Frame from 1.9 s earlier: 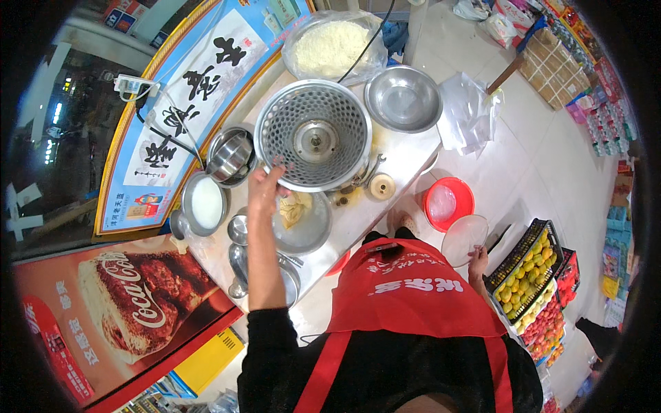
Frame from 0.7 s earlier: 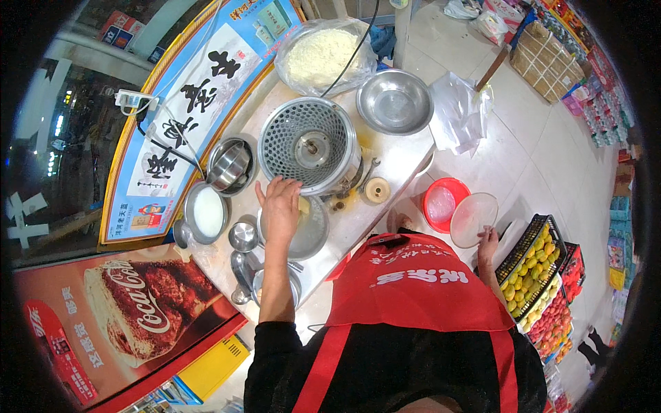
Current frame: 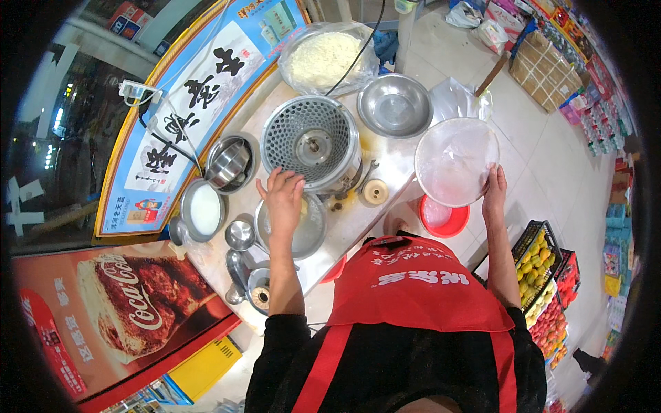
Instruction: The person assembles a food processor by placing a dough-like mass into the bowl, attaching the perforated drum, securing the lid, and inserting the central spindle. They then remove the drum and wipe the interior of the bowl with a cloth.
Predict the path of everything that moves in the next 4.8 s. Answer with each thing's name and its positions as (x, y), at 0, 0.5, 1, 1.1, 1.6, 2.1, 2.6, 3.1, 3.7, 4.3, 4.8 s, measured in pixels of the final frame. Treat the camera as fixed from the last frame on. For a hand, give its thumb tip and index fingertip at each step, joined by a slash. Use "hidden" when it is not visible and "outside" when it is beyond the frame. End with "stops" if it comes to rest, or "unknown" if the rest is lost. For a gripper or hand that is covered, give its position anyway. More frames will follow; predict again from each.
perforated metal drum: (308, 142) (308, 142) (308, 142) (308, 142) (308, 142) (308, 143) (312, 141) (289, 128) (269, 257) (274, 248) (288, 244)
translucent white mesh filter: (456, 162) (449, 161) (439, 179) (431, 170) (404, 138) (401, 130) (385, 145) hidden hidden hidden hidden
yellow cloth: (304, 210) (304, 210) (304, 210) (304, 210) (304, 210) (304, 210) (304, 210) (304, 210) (304, 210) (291, 210) (269, 233)
left hand: (302, 185)/(299, 176) (290, 183)/(268, 174) (287, 184)/(267, 175) (287, 186)/(267, 177) (287, 182)/(262, 176) (289, 182)/(263, 178) (298, 170)/(273, 166) (264, 190)/(244, 182) (264, 266)/(267, 253) (289, 263)/(279, 249) (305, 248)/(296, 237)
right hand: (493, 167)/(486, 165) (484, 165)/(477, 164) (458, 173)/(454, 173) (452, 168)/(447, 166) (419, 156)/(420, 156) (409, 130)/(405, 132) (341, 110)/(336, 95) (304, 96)/(292, 71) (290, 262)/(279, 259) (299, 214)/(288, 207) (281, 240)/(266, 231)

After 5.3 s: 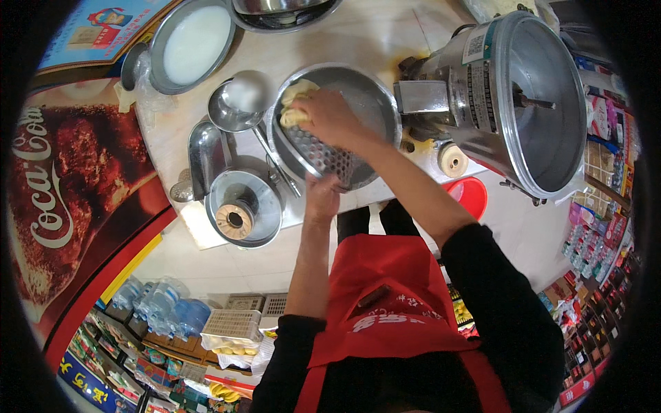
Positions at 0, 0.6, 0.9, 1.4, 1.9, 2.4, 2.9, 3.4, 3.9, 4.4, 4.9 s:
perforated metal drum: (318, 148) (298, 145) (307, 152) (300, 149) (304, 137) (305, 162) (316, 136) (294, 153) (331, 125) (544, 86) (488, 72)
yellow cloth: (296, 103) (361, 138) (330, 95) (316, 90) (358, 144) (342, 119) (393, 138) (390, 145) stops
left hand: (337, 179)/(331, 153) (288, 195)/(287, 162) (284, 188)/(288, 161) (276, 178)/(278, 151) (258, 147)/(283, 128) (287, 161)/(307, 146) (318, 176)/(326, 171) (289, 212)/(299, 200) (325, 238)/(210, 244) (542, 98)/(523, 40) (533, 25)/(525, 10)
right hand: (301, 124)/(296, 111) (359, 149)/(358, 130) (331, 112)/(323, 98) (312, 110)/(306, 103) (351, 146)/(352, 133) (323, 146)/(322, 124) (394, 136)/(395, 122) (349, 168)/(347, 140) (460, 223)/(481, 149) (572, 212)/(574, 176) (523, 220)/(500, 200)

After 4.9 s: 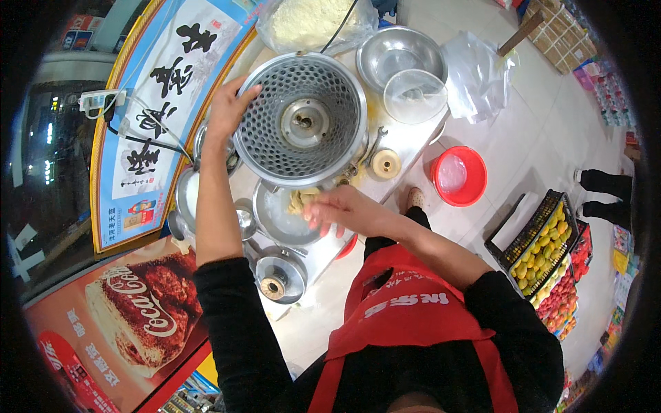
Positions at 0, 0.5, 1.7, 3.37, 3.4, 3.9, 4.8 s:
translucent white mesh filter: (415, 96) (415, 96) (415, 96) (414, 102) (412, 103) (429, 103) (307, 139)
left hand: (259, 89)/(258, 78) (284, 138)/(274, 118) (348, 173)/(335, 147) (350, 178)/(336, 148) (350, 178)/(336, 148) (353, 169)/(339, 142) (280, 148)/(274, 136)
right hand: (315, 205)/(308, 204) (390, 184)/(388, 196) (425, 146)/(420, 146) (430, 109)/(427, 112) (431, 110)/(428, 114) (470, 114)/(464, 121) (338, 122)/(326, 107)

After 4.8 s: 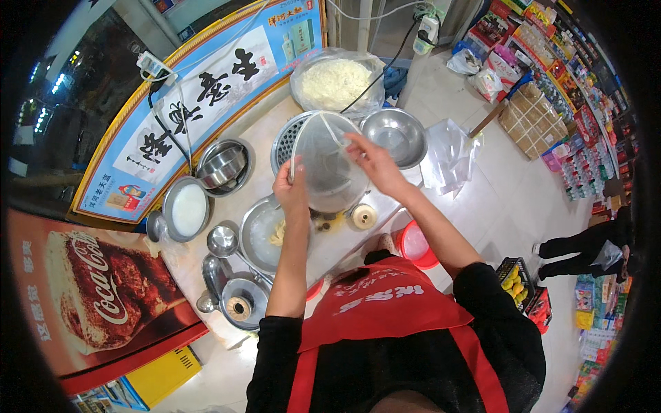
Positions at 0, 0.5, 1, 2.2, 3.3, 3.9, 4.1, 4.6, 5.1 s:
translucent white mesh filter: (329, 162) (321, 159) (330, 154) (423, 131) (332, 149) (318, 152) (320, 158) stops
left hand: (303, 167)/(300, 158) (287, 164)/(284, 153) (288, 159)/(287, 148) (314, 196)/(311, 181) (314, 175)/(296, 152) (297, 176)/(273, 154) (303, 185)/(281, 162) stops
right hand: (354, 156)/(348, 144) (362, 157)/(358, 144) (374, 158)/(372, 153) (451, 152)/(449, 146) (366, 143)/(371, 127) (356, 143)/(341, 120) (357, 147)/(344, 131) (353, 148)/(338, 132) (348, 146)/(331, 130)

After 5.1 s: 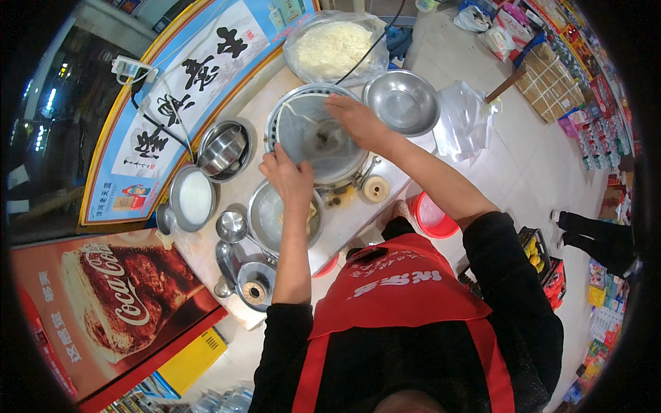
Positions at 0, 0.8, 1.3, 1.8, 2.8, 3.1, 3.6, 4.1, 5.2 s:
translucent white mesh filter: (320, 137) (304, 134) (293, 135) (290, 137) (313, 131) (324, 130) stops
left hand: (300, 166)/(279, 145) (272, 152)/(257, 139) (264, 142)/(255, 127) (263, 118)/(255, 112) (288, 102)/(282, 96) (301, 98)/(296, 94) (301, 98)/(298, 95) (301, 98)/(296, 93) (299, 96)/(296, 88)
right hand: (350, 121)/(329, 105) (316, 121)/(318, 115) (304, 125)/(308, 111) (304, 129)/(308, 118) (309, 173)/(308, 166) (309, 160)/(315, 157) (291, 162)/(299, 161) stops

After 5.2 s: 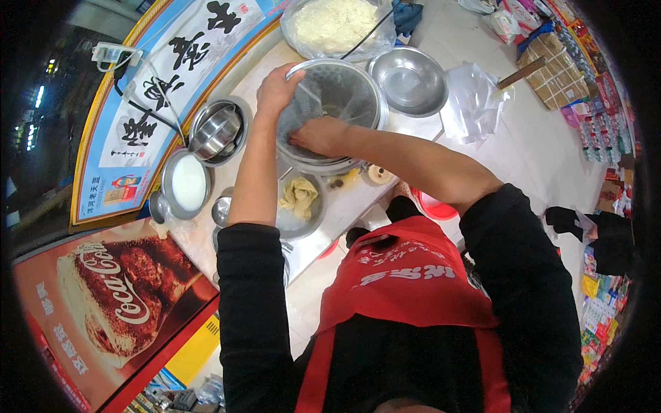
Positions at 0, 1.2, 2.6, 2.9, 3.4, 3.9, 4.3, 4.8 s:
translucent white mesh filter: (327, 107) (324, 110) (322, 122) (321, 119) (325, 118) stops
left hand: (301, 72)/(298, 64) (298, 151)/(298, 141) (286, 131)/(295, 118) (284, 133)/(295, 117) (309, 136)/(310, 121) (327, 139)/(322, 139) (321, 137)/(320, 138) (314, 142)/(318, 138)
right hand: (296, 144)/(301, 143) (323, 159)/(329, 152) (335, 142)/(339, 129) (334, 154)/(345, 140) (348, 142)/(356, 124) (355, 136)/(356, 115) (354, 138)/(353, 117) (335, 148)/(342, 140)

